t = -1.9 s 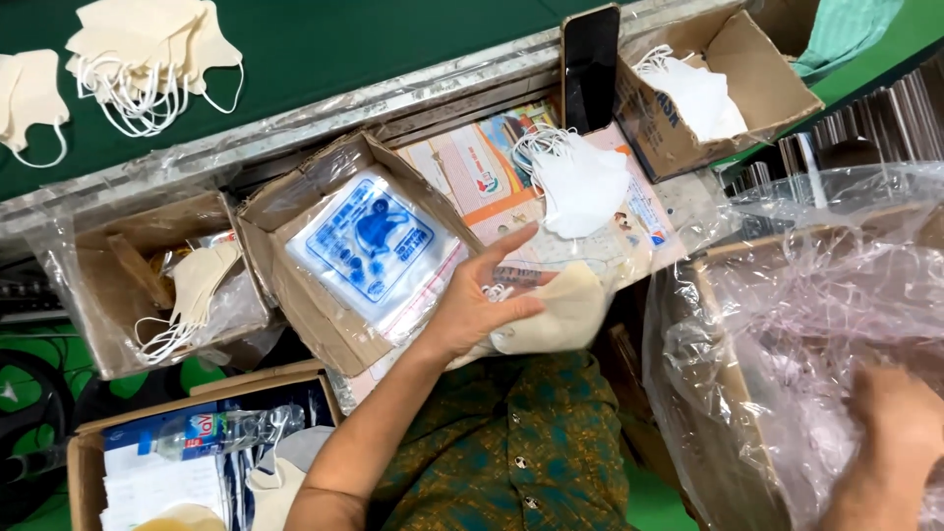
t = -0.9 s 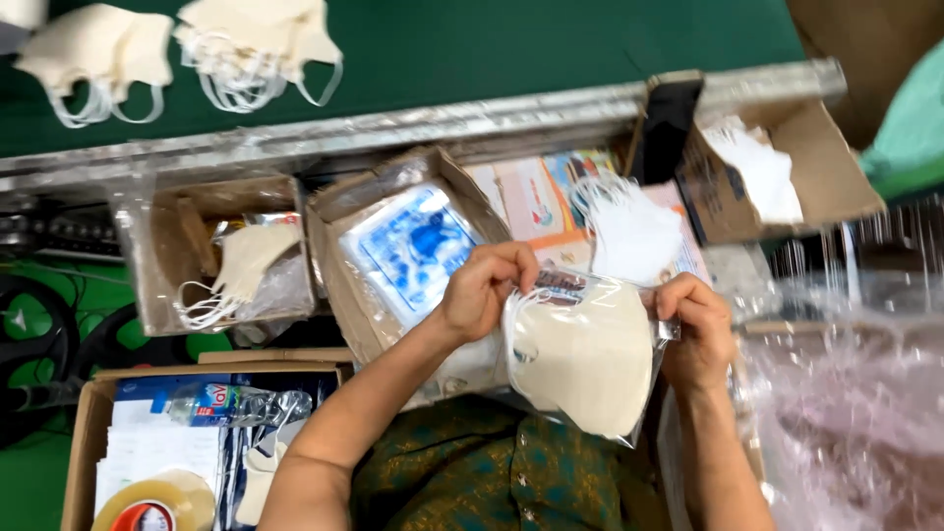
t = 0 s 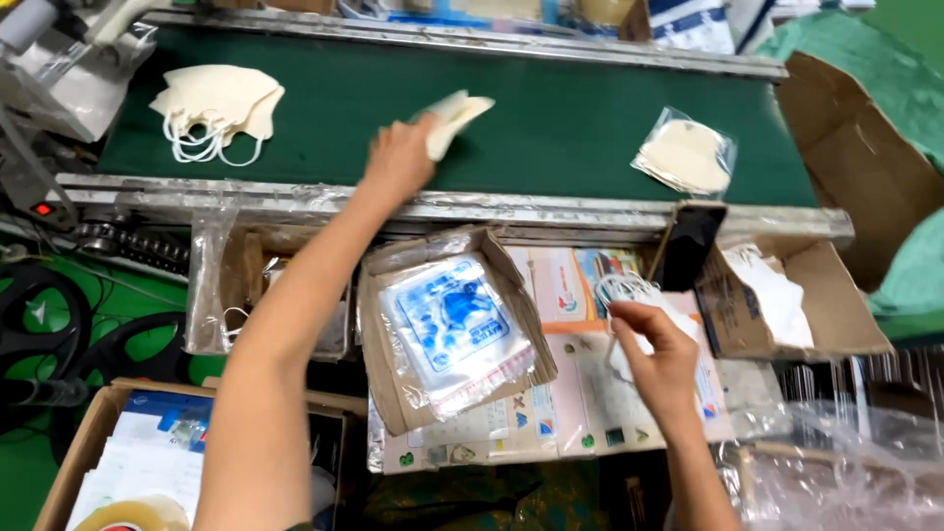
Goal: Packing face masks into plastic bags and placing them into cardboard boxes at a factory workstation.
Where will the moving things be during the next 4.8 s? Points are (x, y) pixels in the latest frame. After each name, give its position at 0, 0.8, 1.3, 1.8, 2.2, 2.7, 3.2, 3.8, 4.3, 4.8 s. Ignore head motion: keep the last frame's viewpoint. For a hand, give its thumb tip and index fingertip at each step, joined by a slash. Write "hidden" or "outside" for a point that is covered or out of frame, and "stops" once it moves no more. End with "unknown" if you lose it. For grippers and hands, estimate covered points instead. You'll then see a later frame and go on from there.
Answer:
stack of cream masks: (453, 121) (687, 411) (590, 419) (588, 432) (583, 418) (621, 420) (606, 399) (616, 421) (594, 440) (606, 492)
clear printed plastic bag: hidden hidden hidden hidden hidden (461, 343) (507, 352) (598, 420) (587, 433) (596, 466)
left hand: (427, 155)/(429, 132) (584, 455)/(588, 370) (578, 455)/(576, 399) (575, 453)/(585, 415) (553, 417)/(565, 389) (491, 342)/(492, 340) (533, 377)/(536, 367) (591, 469)/(613, 405) (593, 461)/(604, 433) (601, 479)/(617, 441)
right hand: (617, 323)/(625, 299) (702, 414)/(722, 390) (587, 450)/(609, 398) (572, 433)/(591, 381) (559, 446)/(571, 411) (594, 439)/(609, 408) (575, 419)/(588, 394) (631, 448)/(642, 434) (598, 460)/(600, 444) (622, 471)/(624, 452)

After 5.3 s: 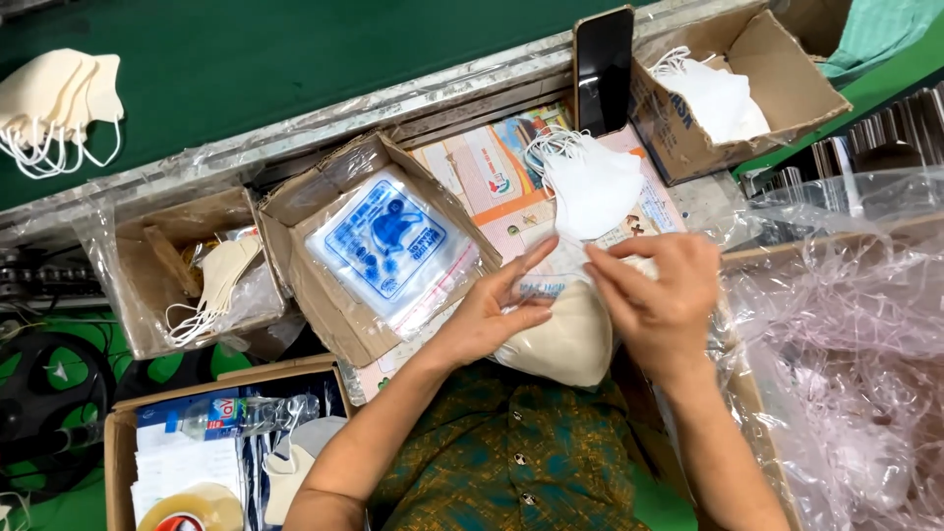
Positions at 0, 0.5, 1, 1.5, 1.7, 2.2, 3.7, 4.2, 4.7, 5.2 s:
stack of cream masks: (561, 333) (561, 352) (548, 298) (582, 321) (572, 334) (575, 340) outside stops
clear printed plastic bag: (555, 317) (558, 331) (543, 288) (575, 305) (569, 318) (572, 328) outside stops
stack of cream masks: (59, 100) (59, 100) (59, 100) (59, 100) (59, 100) (59, 100) (577, 297) (558, 228) (526, 289) (541, 288)
left hand: (546, 313)/(551, 241) (552, 339)/(566, 264) (531, 290)/(509, 213) (558, 309)/(555, 237) (528, 301)/(539, 241) (492, 261)/(499, 276) (452, 256)/(462, 189) (544, 296)/(537, 250) (546, 306)/(502, 237) (551, 305)/(512, 223)
right hand: (593, 263)/(594, 245) (585, 262)/(591, 259) (928, 384)/(927, 373) (637, 310)/(627, 256) (639, 304)/(614, 275) (684, 288)/(668, 307) (604, 265)/(591, 209) (566, 261)/(588, 224) (540, 302)/(547, 274) (542, 302)/(550, 249)

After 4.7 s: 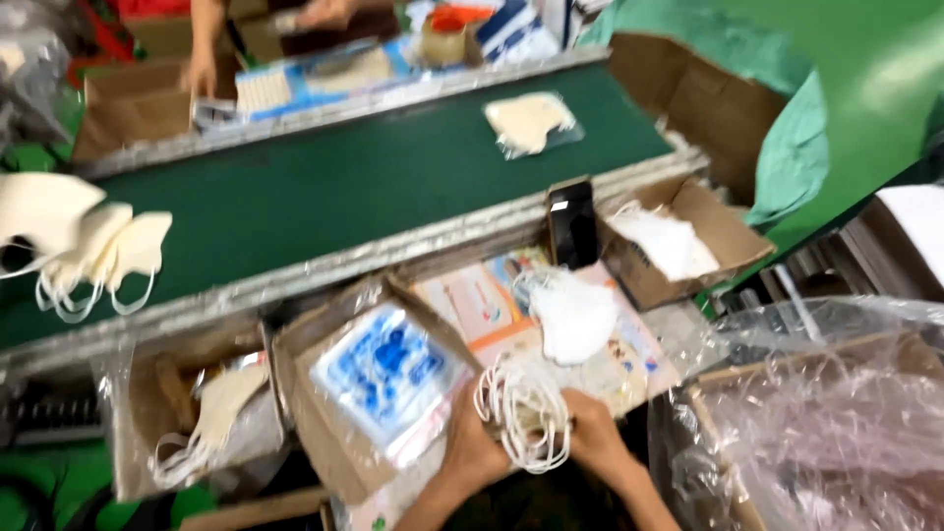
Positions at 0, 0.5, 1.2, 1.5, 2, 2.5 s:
stack of cream masks: (524, 413) (536, 408) (536, 437) (580, 400) (529, 410) (527, 405)
clear printed plastic bag: hidden hidden (389, 370) (391, 370) (403, 354) (529, 405)
left hand: (545, 431)/(500, 364) (550, 429)/(508, 351) (527, 436)/(526, 407) (441, 377)/(437, 370) (447, 363)/(446, 357) (511, 396)/(494, 349)
right hand: (538, 426)/(543, 397) (540, 426)/(545, 373) (545, 462)/(541, 414) (578, 433)/(586, 408) (521, 435)/(532, 392) (545, 397)/(549, 375)

